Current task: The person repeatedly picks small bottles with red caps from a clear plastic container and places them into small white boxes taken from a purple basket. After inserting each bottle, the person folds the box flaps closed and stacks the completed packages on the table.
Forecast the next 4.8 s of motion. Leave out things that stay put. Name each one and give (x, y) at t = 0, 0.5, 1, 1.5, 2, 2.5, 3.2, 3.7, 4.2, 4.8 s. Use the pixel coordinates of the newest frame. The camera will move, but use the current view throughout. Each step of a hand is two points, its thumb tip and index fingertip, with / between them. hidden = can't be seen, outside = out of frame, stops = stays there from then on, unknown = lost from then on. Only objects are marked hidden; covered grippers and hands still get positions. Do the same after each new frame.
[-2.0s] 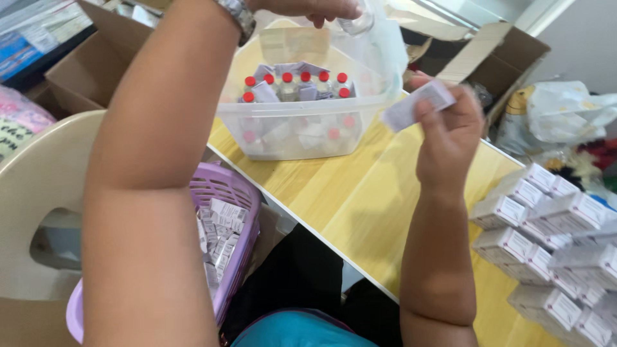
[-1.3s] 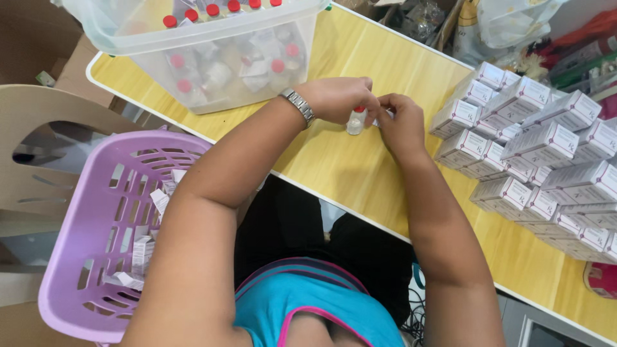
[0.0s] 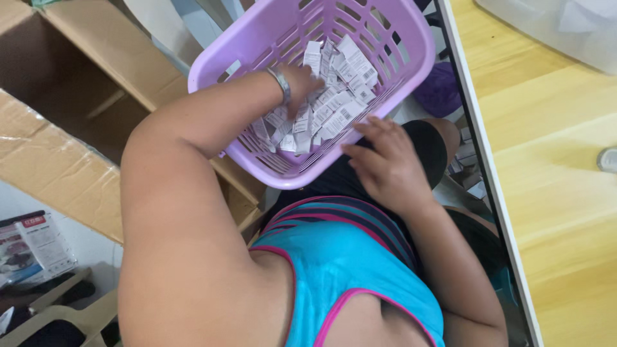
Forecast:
small red-capped glass bottle: (608, 160) (608, 160) (608, 160) (608, 160) (608, 160) (608, 160) (608, 160) (608, 160) (608, 160) outside
small white medicine box: hidden (378, 59) outside outside outside outside outside outside outside outside
left hand: (292, 116)/(319, 90) (341, 80)/(345, 49) outside outside outside outside outside outside outside outside
right hand: (356, 166)/(350, 150) (484, 163)/(490, 155) outside outside outside outside outside outside outside outside

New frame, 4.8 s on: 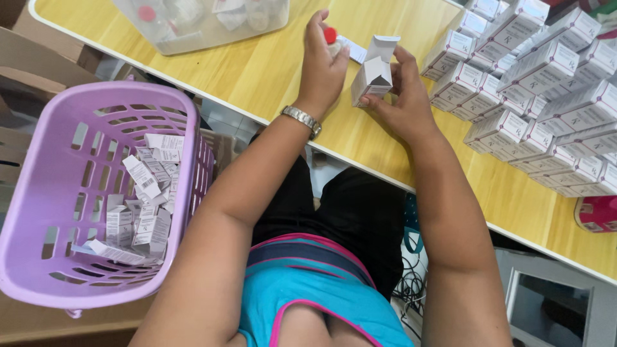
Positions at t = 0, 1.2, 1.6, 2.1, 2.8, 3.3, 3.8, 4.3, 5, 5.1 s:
small red-capped glass bottle: (332, 42) (356, 13) (365, 14) (359, 28) (373, 34) outside outside outside outside outside
folded paper leaflet: (353, 50) (389, 12) (392, 12) (390, 20) (377, 46) outside outside outside outside outside
small white medicine box: (374, 77) (401, 16) outside stops
left hand: (346, 48)/(329, 9) (368, 8)/(363, 1) (377, 14)/(373, 3) outside/(349, 11) (370, 26)/(372, 20) (378, 22)/outside (381, 12)/(373, 3) (387, 21)/outside (391, 31)/outside (389, 30)/outside
right hand: (362, 103)/(392, 50) (364, 45)/(391, 9) (393, 37)/outside (384, 29)/(391, 11) (374, 44)/(358, 27) (373, 37)/outside (387, 31)/outside (398, 18)/outside (403, 16)/outside (401, 18)/outside

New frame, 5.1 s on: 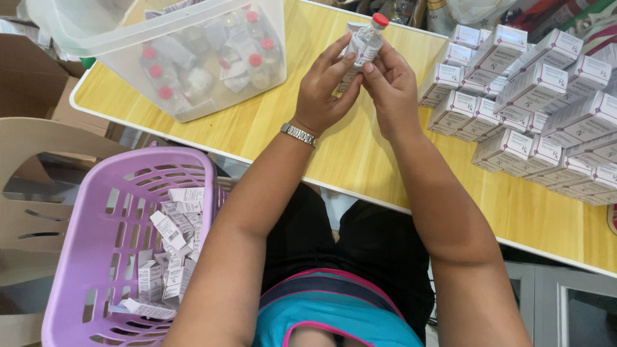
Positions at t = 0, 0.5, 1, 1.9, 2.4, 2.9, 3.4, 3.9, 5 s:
small red-capped glass bottle: (367, 40) (379, 48) (417, 29) (405, 32) (372, 55) (370, 56) (368, 61) (369, 64) (366, 72)
folded paper leaflet: (356, 48) (364, 56) (396, 39) (385, 43) (359, 57) (360, 59) (360, 64) hidden hidden
small white medicine box: (347, 69) (347, 69) (354, 70) (359, 78) (354, 80) (351, 82) (354, 83) (358, 83) (358, 87)
left hand: (361, 76)/(354, 54) (364, 79)/(360, 64) (356, 77)/(345, 37) (359, 87)/(346, 60) (366, 91)/(348, 66) (369, 92)/(352, 66) (366, 89)/(353, 59) stops
right hand: (368, 66)/(369, 37) (368, 64)/(374, 46) (409, 42)/(410, 29) (403, 47)/(397, 34) (363, 68)/(377, 45) (360, 71)/(376, 52) (353, 74)/(378, 65) (355, 77)/(380, 63) (377, 65)/(370, 61)

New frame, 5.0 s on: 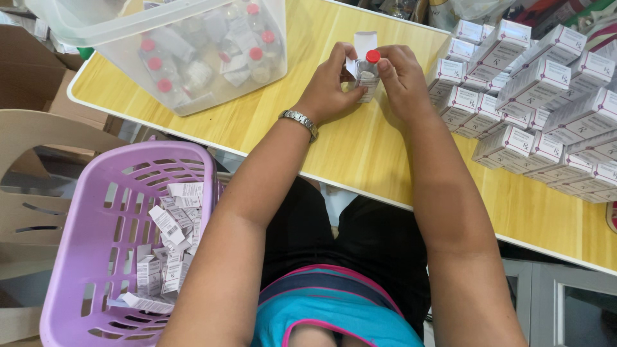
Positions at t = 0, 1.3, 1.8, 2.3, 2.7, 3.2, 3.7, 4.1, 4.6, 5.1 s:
small white medicine box: (364, 81) (369, 82) (370, 82) (367, 81) (367, 82) (361, 75) (426, 103) (442, 100) (426, 102) (426, 102)
left hand: (366, 88)/(354, 57) (370, 92)/(354, 56) (366, 93)/(369, 70) (364, 89)/(355, 54) (366, 90)/(357, 51) (364, 84)/(364, 61) (412, 109)/(427, 88) (426, 111)/(441, 79) (329, 131)/(328, 120) unknown
right hand: (381, 61)/(374, 57) (373, 62)/(372, 64) (396, 53)/(398, 37) (379, 76)/(371, 62) (378, 78)/(374, 71) (358, 81)/(368, 78) (353, 82)/(361, 81) (358, 80)/(366, 80) (340, 91)/(346, 89) (296, 97)/(299, 94)

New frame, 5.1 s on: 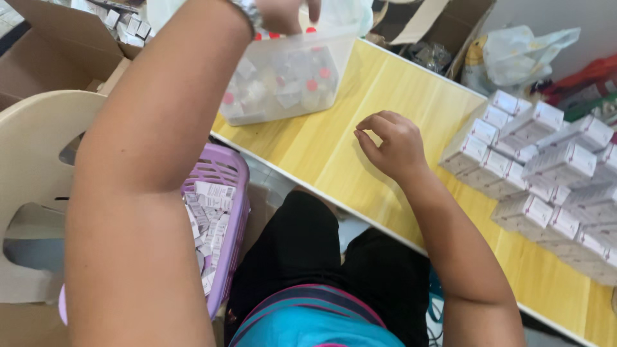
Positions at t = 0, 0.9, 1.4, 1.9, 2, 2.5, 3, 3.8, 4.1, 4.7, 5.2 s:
small red-capped glass bottle: hidden hidden (309, 26) (411, 41) (414, 83) (404, 139) (408, 148) (409, 146) (400, 146) (399, 148) (408, 142)
folded paper leaflet: hidden hidden hidden (372, 44) (379, 60) (411, 126) (400, 128) (383, 132) (391, 145) (408, 140) (397, 141)
right hand: (360, 129)/(364, 128) (332, 31)/(330, 6) (347, 24)/(351, 7) (398, 68)/(437, 18) (403, 98)/(424, 65) (389, 153)/(420, 121) (391, 152)/(420, 138) (398, 159)/(423, 128) (395, 162)/(404, 137) (392, 166)/(415, 129) (397, 154)/(418, 137)

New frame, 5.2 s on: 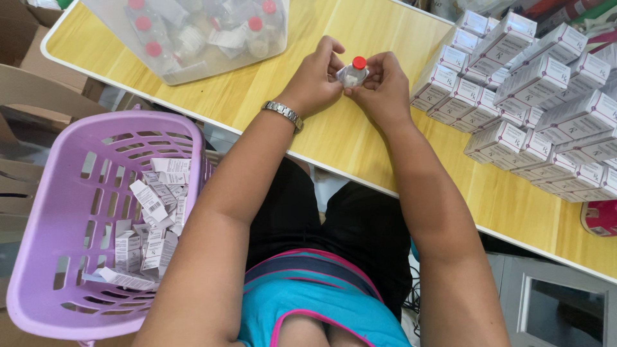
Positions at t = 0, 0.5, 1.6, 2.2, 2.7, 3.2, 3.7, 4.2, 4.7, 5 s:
small red-capped glass bottle: (355, 73) (350, 66) (355, 68) (335, 74) (338, 71) (351, 70) hidden hidden hidden hidden
folded paper leaflet: (343, 74) (341, 67) (350, 74) (327, 84) (327, 80) (335, 74) hidden hidden hidden hidden
small white medicine box: hidden hidden hidden hidden hidden (199, 112) (337, 81) (317, 61) (329, 59) (325, 65)
left hand: (346, 83)/(341, 54) (352, 74)/(342, 53) (354, 75)/(341, 44) (134, 207)/(125, 196) (138, 197)/(116, 172) (176, 144)/(188, 73) (334, 104)/(323, 45) (318, 78)/(299, 29) (325, 106)/(318, 35) (327, 94)/(320, 43)
right hand: (346, 89)/(366, 66) (349, 80)/(362, 79) (350, 78)/(368, 77) (328, 94)/(341, 74) (330, 96)/(338, 62) (332, 91)/(365, 40) (357, 93)/(370, 53) (318, 120)/(336, 65) (339, 89)/(348, 57) (328, 108)/(339, 60)

